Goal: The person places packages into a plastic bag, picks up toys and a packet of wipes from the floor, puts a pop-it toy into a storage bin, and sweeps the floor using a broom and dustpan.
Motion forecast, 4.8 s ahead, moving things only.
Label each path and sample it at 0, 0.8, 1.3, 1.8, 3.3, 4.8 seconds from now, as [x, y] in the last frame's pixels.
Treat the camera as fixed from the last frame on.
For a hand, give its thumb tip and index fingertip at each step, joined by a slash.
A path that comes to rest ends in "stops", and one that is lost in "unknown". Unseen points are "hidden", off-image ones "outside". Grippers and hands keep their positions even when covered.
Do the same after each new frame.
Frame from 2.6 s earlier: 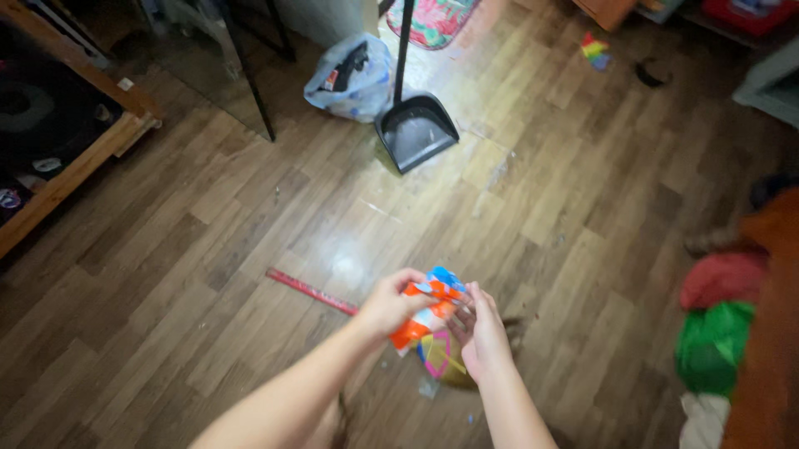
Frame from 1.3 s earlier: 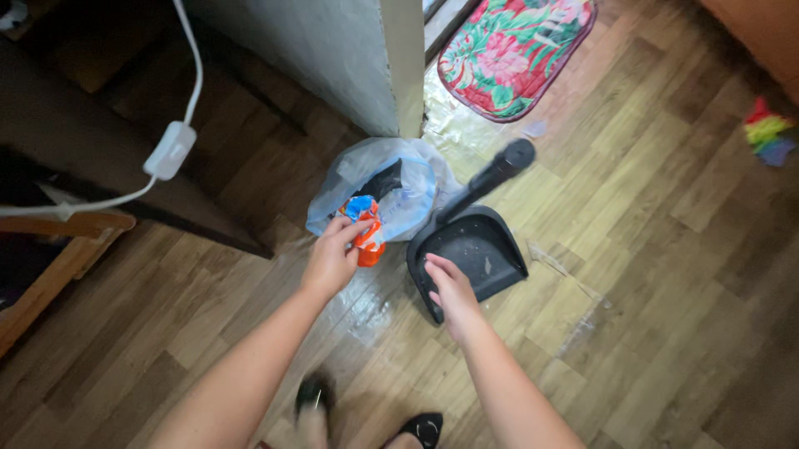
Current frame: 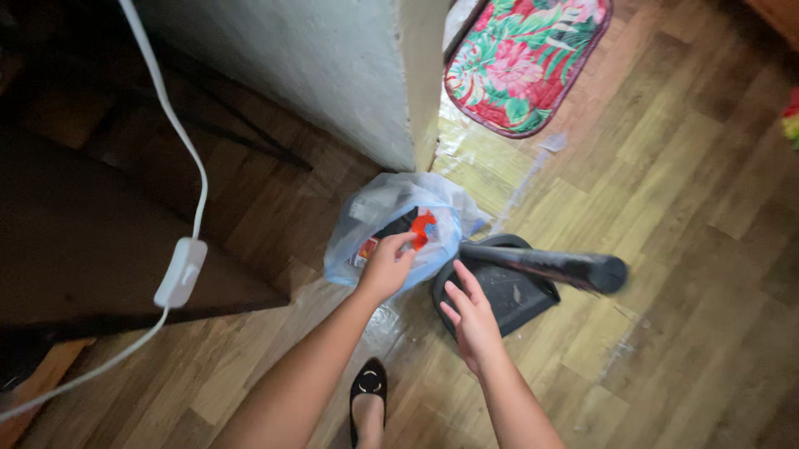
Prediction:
orange and blue wrapper: [423, 228] [382, 260] hidden hidden hidden hidden
rainbow pop-it toy: [791, 121] [791, 121] [791, 121] [791, 121] [479, 250] outside
black headband: outside outside outside outside [564, 279] [697, 155]
left hand: [411, 252]/[412, 234] [619, 364]/[611, 293] [679, 316]/[701, 266] [716, 312]/[731, 268] [513, 282]/[513, 279] [779, 174]/[775, 163]
right hand: [451, 286]/[456, 263] [666, 384]/[710, 378] [753, 364]/outside [775, 351]/outside [595, 287]/[593, 283] outside

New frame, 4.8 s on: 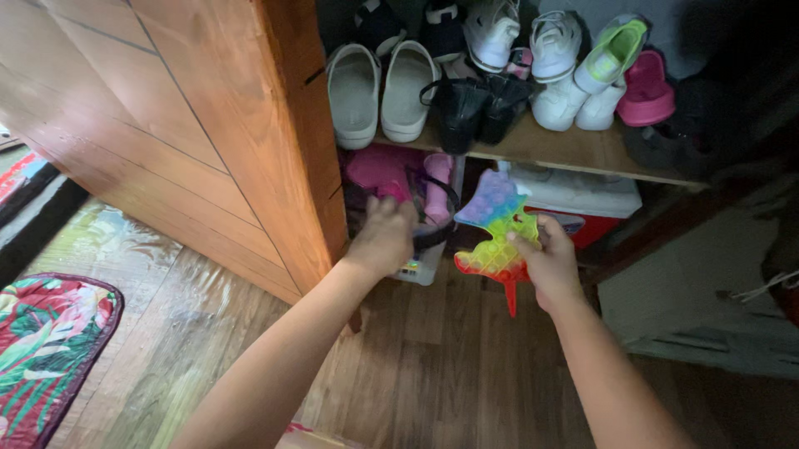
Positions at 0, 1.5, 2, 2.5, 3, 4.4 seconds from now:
rainbow pop-it toy: [498, 233] [426, 187] [409, 161] [376, 202] [376, 202] hidden
left hand: [414, 230]/[416, 221] [427, 230]/[412, 192] [386, 170]/[386, 160] [437, 255]/[427, 194] unknown
right hand: [512, 234]/[520, 219] [446, 181]/[440, 175] [409, 190]/[426, 178] [464, 241]/[468, 231] unknown

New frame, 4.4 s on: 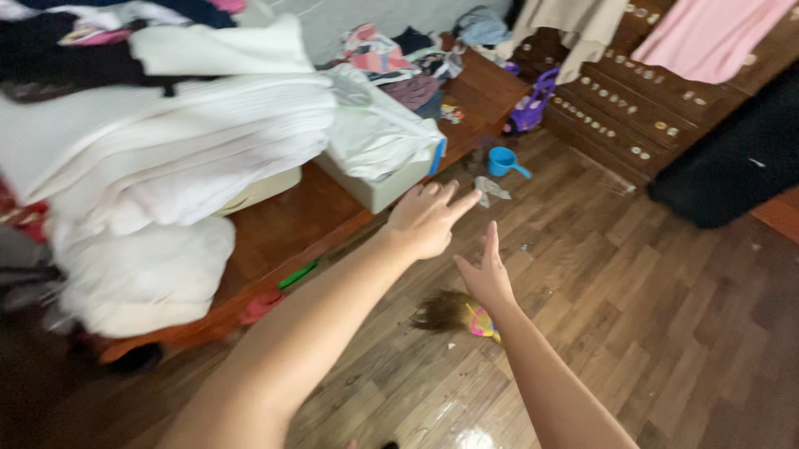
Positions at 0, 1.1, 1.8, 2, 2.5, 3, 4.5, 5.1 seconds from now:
blue plastic dipper: [503, 161] [503, 161] [503, 161] [503, 161] [503, 161] [503, 161] [459, 113] [423, 102]
crumpled whitish cloth: [491, 190] [491, 190] [491, 190] [491, 190] [491, 190] [491, 190] [458, 114] [421, 123]
left hand: [445, 231]/[479, 192] [563, 71]/[596, 23] [592, 71]/[603, 45] [588, 55]/[593, 26] [538, 67]/[536, 59] [493, 116]/[479, 114] [444, 124]/[432, 118] [408, 121]/[398, 118]
right hand: [457, 261]/[496, 226] [596, 141]/[650, 123] [642, 98]/[664, 79] [639, 71]/[668, 49] [592, 63]/[601, 46] [533, 100]/[533, 89] [493, 112]/[489, 113] [452, 98]/[446, 101]

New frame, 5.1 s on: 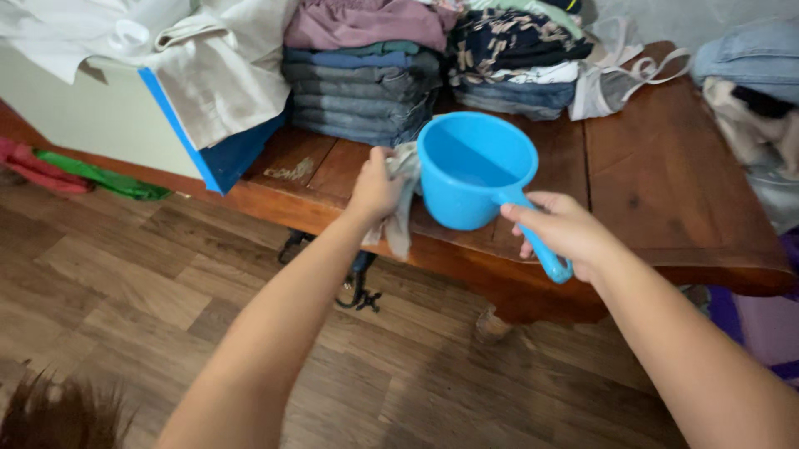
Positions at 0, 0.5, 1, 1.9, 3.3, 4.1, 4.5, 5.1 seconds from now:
blue plastic dipper: [477, 171] [450, 165] stops
crumpled whitish cloth: [399, 193] [374, 198] stops
left hand: [406, 175]/[390, 151] [354, 218]/[339, 161] [183, 382]/[156, 341] outside unknown
right hand: [505, 209]/[506, 211] [418, 217]/[433, 139] [182, 405]/[178, 322] [114, 437]/[95, 381] outside unknown

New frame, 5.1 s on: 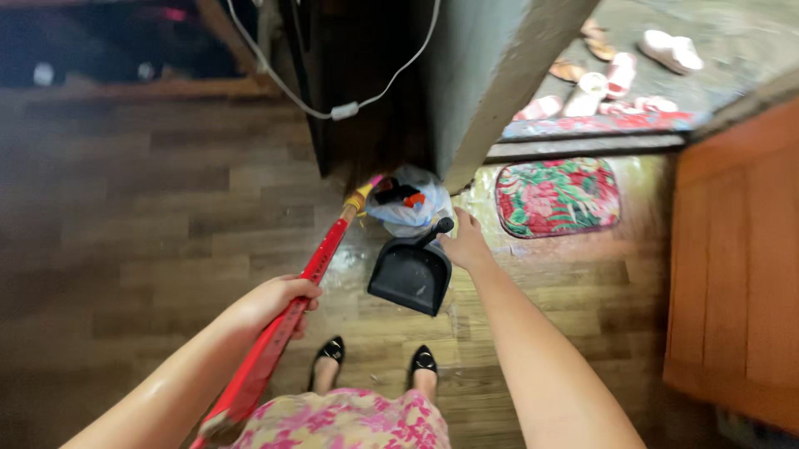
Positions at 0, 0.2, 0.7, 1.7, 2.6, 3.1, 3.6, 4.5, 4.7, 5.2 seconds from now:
red-handled broom: [340, 227] [320, 213] [278, 246] outside hidden outside outside outside outside outside
black long-handled dustpan: [411, 274] [411, 274] [361, 258] outside outside outside outside outside outside outside
left hand: [315, 290]/[314, 296] [304, 291]/[304, 295] [294, 314]/[295, 318] outside outside outside outside outside outside outside
right hand: [440, 238]/[459, 208] [430, 215]/[440, 179] [412, 235]/[408, 214] [205, 350]/[216, 335] outside outside outside outside outside outside

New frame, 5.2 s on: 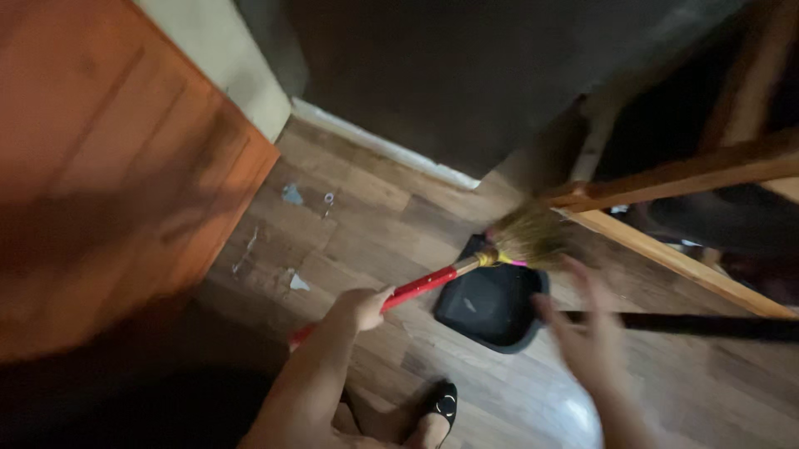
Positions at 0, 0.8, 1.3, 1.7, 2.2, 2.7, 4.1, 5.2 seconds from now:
red-handled broom: [446, 274] [357, 275] stops
small white ring: [328, 198] [328, 198] [355, 192] [386, 184] [280, 244] outside hidden hidden
left hand: [380, 313]/[393, 285] [338, 201]/[335, 186] [332, 202]/[331, 192] [383, 182]/[381, 183] [251, 275]/[263, 274] unknown
right hand: [543, 303]/[570, 264] [398, 226]/[417, 202] [405, 222]/[419, 196] [398, 203]/[392, 190] [290, 254]/[274, 265] unknown

